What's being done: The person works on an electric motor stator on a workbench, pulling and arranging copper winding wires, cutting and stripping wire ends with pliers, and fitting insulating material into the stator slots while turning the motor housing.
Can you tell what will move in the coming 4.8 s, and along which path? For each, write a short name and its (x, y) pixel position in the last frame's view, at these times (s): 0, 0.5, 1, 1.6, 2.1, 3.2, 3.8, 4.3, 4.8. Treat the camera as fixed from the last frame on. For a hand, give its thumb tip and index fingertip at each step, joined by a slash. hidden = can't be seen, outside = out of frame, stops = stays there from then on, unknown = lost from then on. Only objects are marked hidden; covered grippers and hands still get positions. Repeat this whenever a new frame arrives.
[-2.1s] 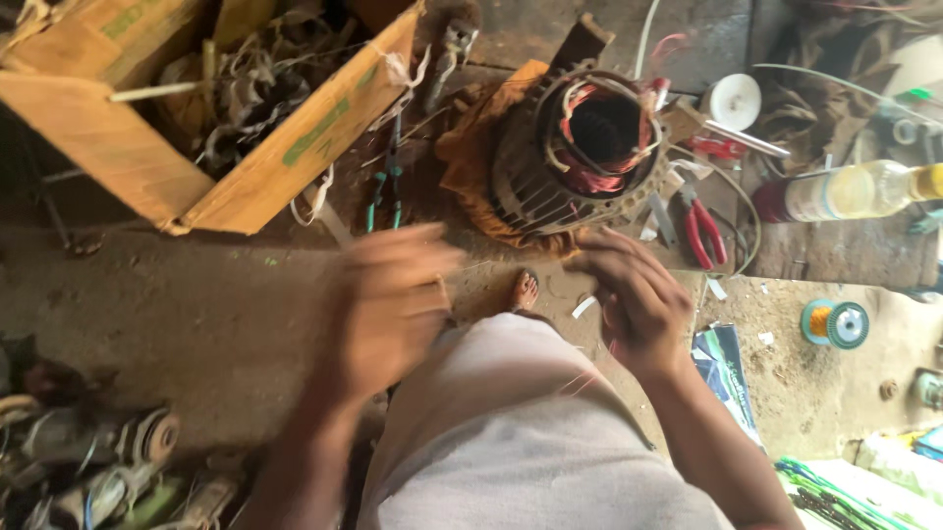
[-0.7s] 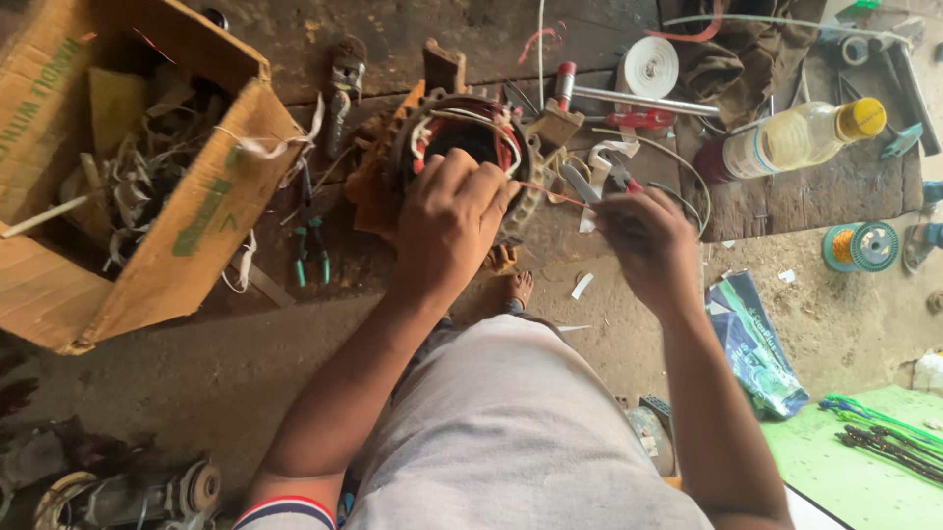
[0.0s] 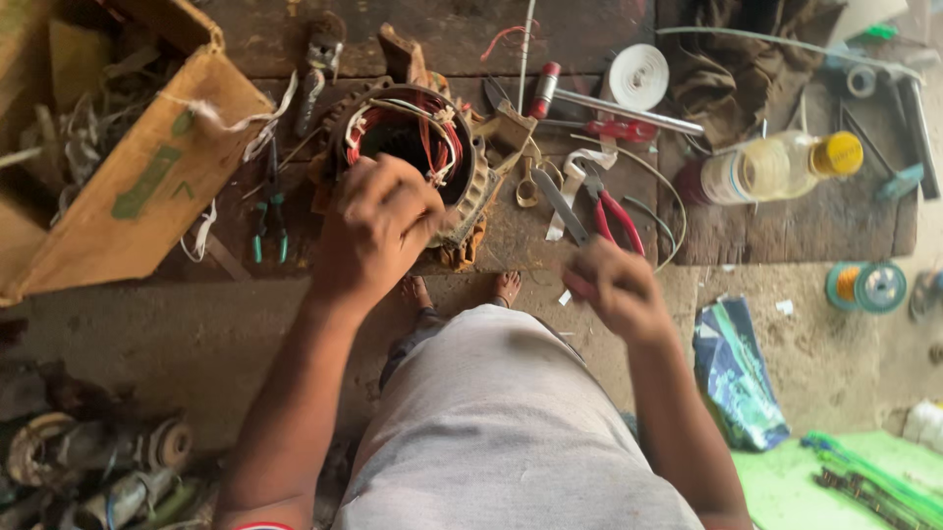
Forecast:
motor stator with copper windings: (415, 165) (417, 157) (417, 148) (407, 152) (395, 154) (399, 148) (400, 153) (399, 166) (402, 165)
left hand: (459, 216)/(432, 212) (493, 100)/(468, 72) (512, 102)/(507, 108) (542, 150)/(537, 134) (525, 139)/(529, 138) (497, 114)/(499, 111) (504, 108)/(499, 113) (477, 123)/(498, 117) (470, 157)/(472, 155)
right hand: (594, 300)/(598, 304) (602, 104)/(585, 100) (586, 160)/(602, 75) (561, 203)/(580, 175) (657, 338)/(651, 350) (667, 197)/(619, 162) (742, 438)/(797, 378) (573, 218)/(567, 189) (530, 219)/(547, 172)

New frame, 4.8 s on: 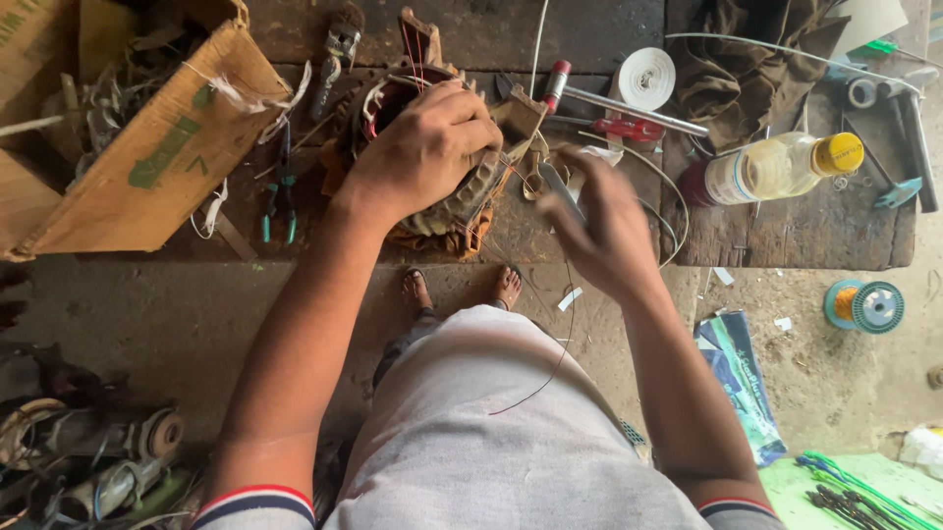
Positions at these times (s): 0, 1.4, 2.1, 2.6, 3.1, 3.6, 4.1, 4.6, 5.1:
white insulating sleeve: (670, 184) (670, 184) (670, 184) (670, 184) (639, 160) (622, 218) (464, 222) (482, 230) (537, 306)
left hand: (493, 145)/(496, 143) (448, 164)/(466, 159) (439, 169)/(474, 166) (422, 250)/(467, 231) (452, 290)/(462, 270) (473, 271)/(454, 238) (376, 198)/(376, 190) (373, 196)/(373, 190) (497, 320)/(524, 310)
right hand: (550, 206)/(568, 160) (561, 220)/(554, 213) (585, 206)/(579, 201) (584, 234)/(584, 219) (662, 159)/(659, 146) (681, 221)/(680, 217) (560, 264)/(553, 244) (600, 295)/(597, 276) (539, 342)/(555, 335)

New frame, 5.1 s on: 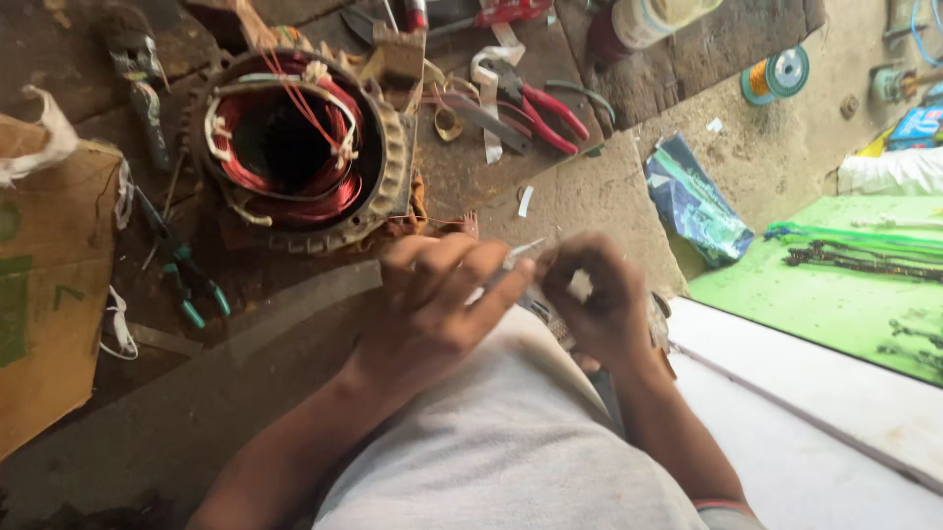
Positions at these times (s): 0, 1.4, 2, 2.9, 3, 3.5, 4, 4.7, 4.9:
flat grey steel blade: (483, 121) (606, 61) (584, 54) (583, 55) (616, 23) (570, 63) (572, 55) (556, 70) (551, 73)
white insulating sleeve: (528, 247) (591, 45) (575, 45) (557, 48) (556, 50) (530, 145) (536, 161) (530, 154) (531, 148)
left hand: (498, 288)/(522, 264) (553, 38)/(540, 42) (538, 50)/(535, 48) (554, 38)/(547, 32) (549, 41)/(545, 31) (540, 47)/(540, 49) (547, 41)/(529, 34) (545, 46)/(534, 54) (557, 31)/(550, 40)
right hand: (542, 279)/(557, 265) (610, 87)/(611, 41) (592, 80)/(577, 23) (596, 70)/(585, 26) (619, 48)/(615, 2) (582, 89)/(572, 38) (594, 79)/(577, 24) (578, 94)/(561, 41) (579, 95)/(560, 47)

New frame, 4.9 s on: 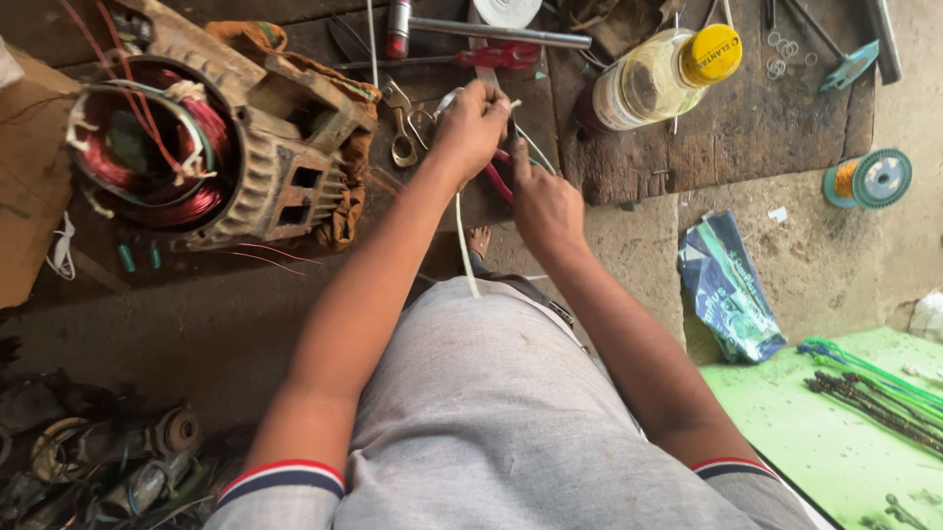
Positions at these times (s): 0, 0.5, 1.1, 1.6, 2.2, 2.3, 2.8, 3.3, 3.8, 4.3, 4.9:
flat grey steel blade: (513, 135) (531, 140) (551, 146) stops
white insulating sleeve: (458, 206) (549, 216) (705, 234) (463, 288) (383, 336) (371, 343) (319, 374) outside outside outside outside
copper lead wire strands: hidden hidden hidden outside (73, 476) (27, 464) (219, 423) (484, 366) (548, 396) stops
left hand: (514, 98)/(512, 104) (581, 267)/(590, 248) (220, 236)/(194, 228) outside outside outside (191, 279)/(164, 258) (442, 371)/(439, 356) (515, 415)/(519, 399) (521, 413)/(522, 397) (521, 412)/(529, 396)
right hand: (521, 168)/(514, 115) (542, 231)/(535, 193) (763, 201)/(741, 160) (459, 320)/(440, 325) (347, 285)/(325, 264) (288, 288)/(264, 263) (322, 370)/(325, 365) (596, 411)/(612, 401) (663, 418)/(698, 401) (651, 401)/(683, 389) (669, 407)/(702, 386)

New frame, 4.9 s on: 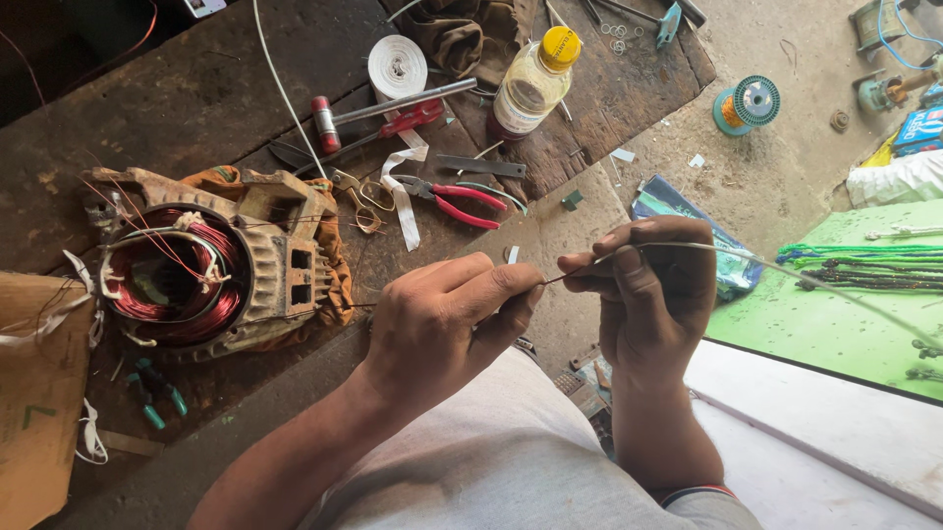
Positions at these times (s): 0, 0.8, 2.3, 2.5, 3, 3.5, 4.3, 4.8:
white insulating sleeve: (781, 269) (780, 257) (766, 268) (679, 280) (756, 305) (715, 258) (620, 199) (521, 172)
copper lead wire strands: (551, 280) (551, 284) (554, 297) (549, 294) (544, 301) (547, 299) (434, 280) (290, 297)
left hand: (536, 301)/(535, 283) (535, 306)/(534, 288) (540, 318)/(539, 297) (542, 315)/(538, 296) (539, 315)/(525, 300) (538, 312)/(527, 300) (424, 300)/(412, 275) (289, 297)/(282, 281)
right hand: (631, 254)/(644, 229) (627, 258)/(642, 230) (612, 274)/(626, 253) (596, 289)/(605, 266) (596, 291)/(592, 274) (605, 293)/(601, 277) (496, 288)/(488, 269) (405, 270)/(390, 257)

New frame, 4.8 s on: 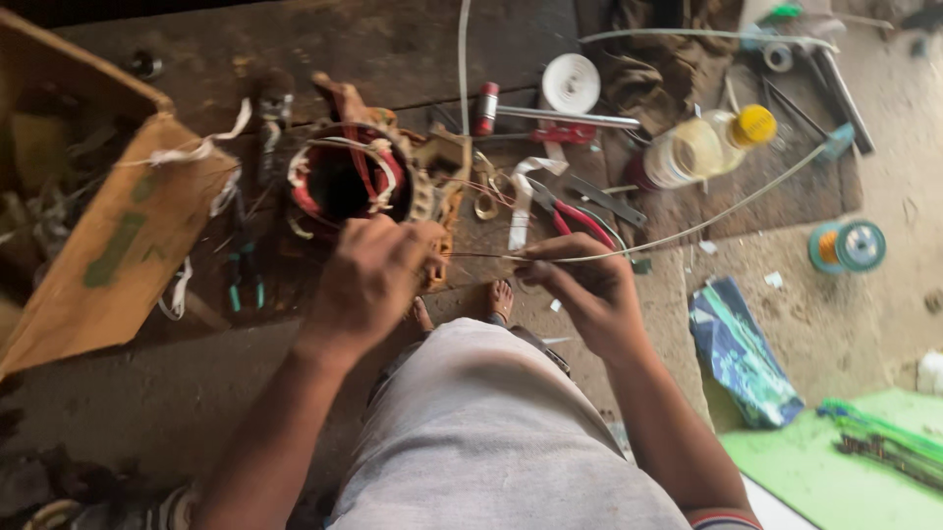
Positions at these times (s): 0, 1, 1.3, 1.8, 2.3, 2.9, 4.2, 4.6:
white insulating sleeve: (693, 228) (626, 312) (468, 289) (429, 283) (417, 287) (417, 287) (349, 290) (417, 296)
white insulating sleeve: (463, 59) (463, 59) (463, 59) (463, 59) (463, 59) (479, 34) (577, 192) (580, 192)
copper lead wire strands: (474, 255) (658, 322) (686, 332) (637, 326) (623, 380) (623, 380) (537, 395) (514, 344)
left hand: (433, 251)/(442, 236) (587, 361)/(589, 341) (461, 299)/(457, 288) (352, 272)/(352, 266) (331, 305)/(321, 300) (380, 374)/(371, 370) (368, 320)/(360, 287) (414, 302)/(411, 292)
right hand: (538, 271)/(531, 254) (819, 311)/(811, 300) (804, 311)/(789, 303) (815, 302)/(789, 302) (565, 227)/(567, 218) (470, 122)/(452, 99) (426, 310)/(408, 285) (460, 328)/(451, 307)

